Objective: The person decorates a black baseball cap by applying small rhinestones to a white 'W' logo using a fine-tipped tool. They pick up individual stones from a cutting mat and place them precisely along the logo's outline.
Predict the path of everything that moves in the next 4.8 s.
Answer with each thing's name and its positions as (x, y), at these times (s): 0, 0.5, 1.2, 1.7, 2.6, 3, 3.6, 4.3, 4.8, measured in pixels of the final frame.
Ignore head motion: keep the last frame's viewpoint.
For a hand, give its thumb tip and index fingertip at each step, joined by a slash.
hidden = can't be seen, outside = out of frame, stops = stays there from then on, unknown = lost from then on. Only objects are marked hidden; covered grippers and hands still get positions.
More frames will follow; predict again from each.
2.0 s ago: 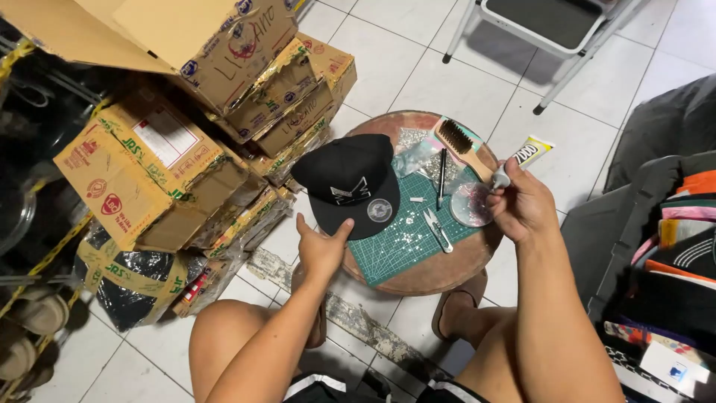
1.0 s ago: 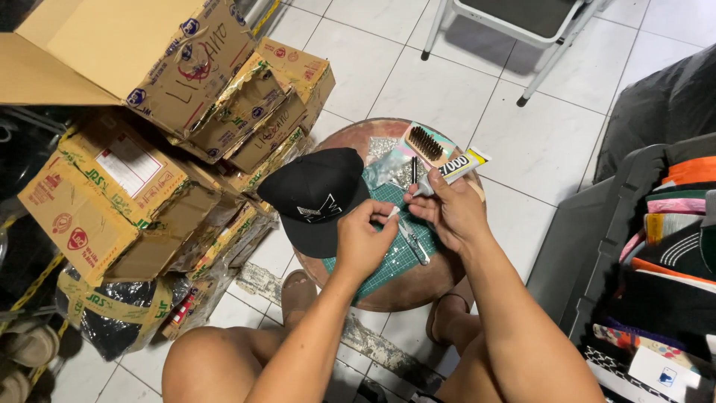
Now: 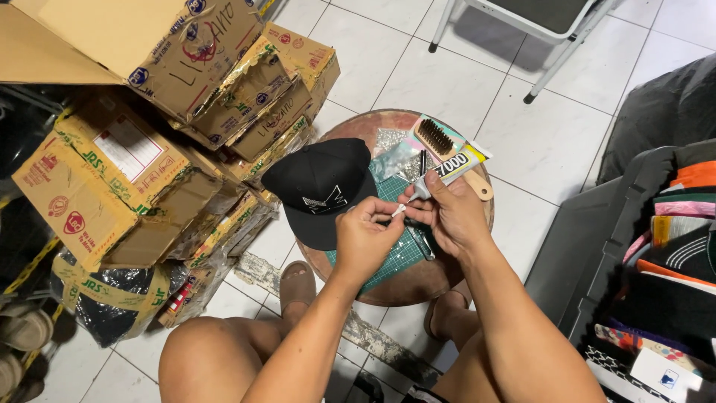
black baseball cap: (320, 190) (320, 190) (320, 190) (320, 190) (323, 198) (316, 194) (313, 192) (315, 190) (310, 161)
E7000 glue tube: (450, 169) (448, 165) (430, 170) (408, 158) (391, 165) stops
left hand: (398, 219)/(397, 214) (395, 222)/(392, 215) (407, 213)/(392, 205) (355, 230)/(349, 222) (319, 240)/(300, 247) (313, 233)/(293, 235) (316, 236)/(279, 242) (305, 220)/(296, 229) (301, 201)/(284, 180)
right hand: (434, 168)/(426, 180) (426, 171)/(426, 177) (403, 176)/(416, 178) (393, 174)/(420, 142) (415, 202)/(402, 195) (390, 249)/(373, 232) (357, 293)/(361, 249) (346, 293)/(365, 241) (404, 229)/(394, 222)

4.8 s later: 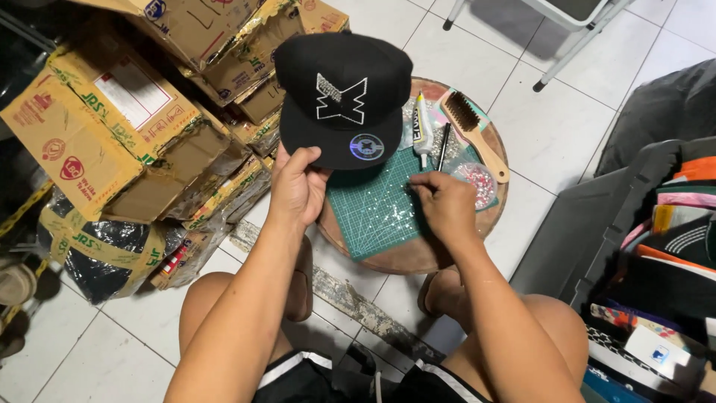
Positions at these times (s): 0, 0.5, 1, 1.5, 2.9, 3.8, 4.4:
black baseball cap: (342, 101) (337, 85) (321, 93) (306, 92) (298, 98) (276, 85) (270, 90)
black rhinestone picker pen: (443, 149) (453, 144) (466, 135) (454, 140) (448, 147) (426, 168) (420, 183)
left hand: (322, 149)/(305, 125) (316, 135)/(308, 114) (301, 136)/(315, 109) (302, 129)/(316, 108) (298, 128)/(315, 107) (283, 119)/(284, 89) (277, 114)/(279, 86)
right hand: (418, 191)/(410, 183) (449, 168)/(464, 161) (474, 149)/(478, 144) (462, 140)/(462, 144) (446, 158)/(442, 149) (420, 184)/(420, 176) (418, 193)/(421, 190)

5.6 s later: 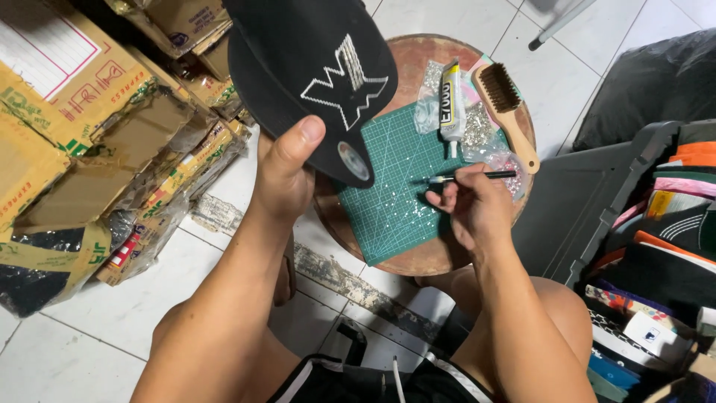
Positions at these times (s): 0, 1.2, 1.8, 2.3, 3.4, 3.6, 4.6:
black baseball cap: (311, 78) (433, 160) (429, 158) (428, 159) (436, 156) stops
black rhinestone picker pen: (473, 176) (538, 186) (522, 190) (521, 192) (533, 198) (529, 201) (522, 200)
left hand: (319, 129)/(319, 71) (433, 210)/(410, 144) (434, 208)/(413, 152) (441, 210)/(417, 157) (433, 213)/(418, 139) (430, 214)/(416, 132) (436, 219)/(422, 139)
right hand: (461, 173)/(462, 175) (521, 182)/(522, 179) (492, 182)/(500, 181) (487, 183)/(494, 182) (499, 188)/(509, 188) (493, 189)/(503, 190) (485, 188)/(496, 187)

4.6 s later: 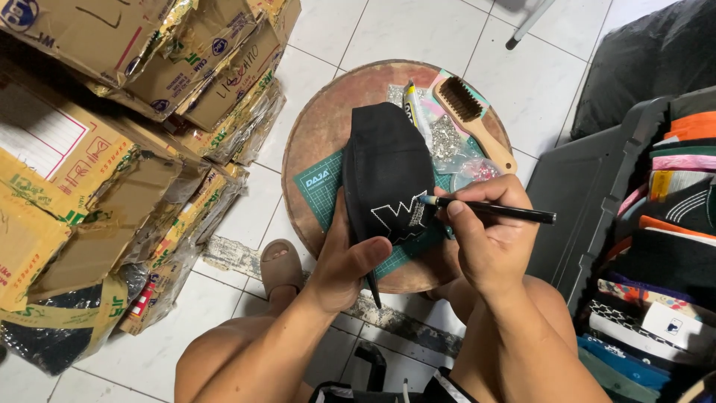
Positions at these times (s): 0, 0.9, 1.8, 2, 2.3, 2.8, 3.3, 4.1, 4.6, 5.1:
black baseball cap: (387, 180) (273, 128) (285, 139) (285, 140) (288, 141) (297, 140) (364, 149) (399, 166) stops
black rhinestone picker pen: (488, 208) (471, 195) (433, 213) (432, 214) (431, 215) (453, 196) (476, 183) (493, 188) (493, 194) (491, 196)
left hand: (390, 243)/(377, 165) (253, 157)/(270, 113) (261, 151)/(304, 117) (266, 150)/(307, 113) (271, 152)/(304, 108) (281, 154)/(295, 105) (359, 173)/(348, 124) (408, 198)/(393, 161) (412, 203)/(394, 162) (414, 204)/(396, 165)
right hand: (451, 200)/(462, 198) (452, 195)/(453, 191) (417, 218)/(417, 216) (418, 218)/(418, 216) (416, 218)/(417, 217) (446, 194)/(445, 196) (490, 180)/(483, 180) (472, 181)/(478, 183) (468, 184)/(478, 187) (464, 185)/(473, 187)

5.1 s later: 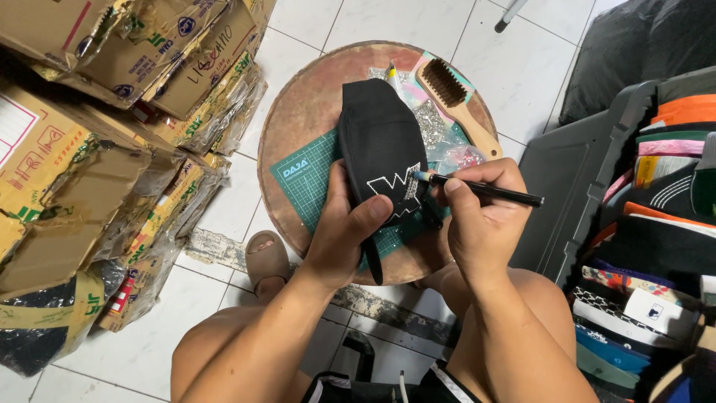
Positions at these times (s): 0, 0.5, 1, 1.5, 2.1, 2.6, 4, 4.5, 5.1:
black baseball cap: (381, 159) (382, 158) (383, 157) (381, 157) (381, 155) (354, 161) (252, 130) (270, 125) (357, 164)
black rhinestone picker pen: (478, 188) (488, 189) (478, 194) (477, 194) (508, 199) (529, 205) (421, 201) (452, 185) (474, 176)
left hand: (395, 199)/(377, 156) (392, 201)/(377, 157) (398, 206)/(379, 158) (398, 208)/(379, 158) (377, 205)/(370, 150) (312, 201)/(360, 182) (213, 144)/(243, 104) (238, 149)/(274, 102) (368, 192)/(361, 154)
right hand: (450, 177)/(459, 179) (460, 177)/(470, 179) (448, 183)/(459, 184) (445, 184)/(457, 186) (477, 186)/(488, 185) (517, 196)/(525, 193) (399, 206)/(399, 202) (447, 181)/(448, 186) (477, 171)/(471, 172)

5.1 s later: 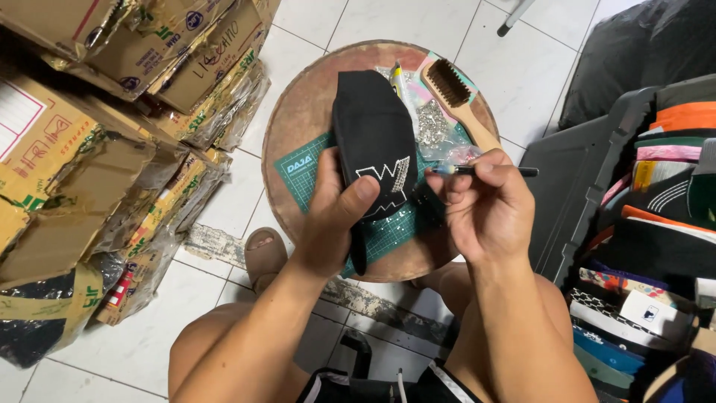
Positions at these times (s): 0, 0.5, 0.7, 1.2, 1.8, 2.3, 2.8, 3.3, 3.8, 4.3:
black baseball cap: (374, 153) (385, 159) (386, 158) (386, 158) (386, 158) (386, 155) (386, 153) (358, 148) (340, 137) (282, 112)
black rhinestone picker pen: (484, 170) (485, 182) (481, 185) (479, 186) (476, 188) (481, 195) (482, 196) (536, 193) (517, 187) (443, 186)
left hand: (386, 179)/(376, 145) (397, 178)/(387, 154) (398, 181)/(388, 153) (402, 182)/(387, 154) (402, 183)/(387, 154) (396, 187)/(386, 149) (392, 190)/(384, 148) (329, 184)/(352, 131) (313, 164)/(315, 111) (238, 131)/(267, 90)
right hand: (488, 166)/(482, 166) (464, 176)/(470, 178) (457, 177)/(463, 179) (453, 177)/(462, 179) (447, 177)/(459, 180) (454, 182)/(467, 186) (453, 185)/(464, 189) (534, 189)/(534, 183) (510, 177)/(508, 172) (420, 188)/(424, 184)

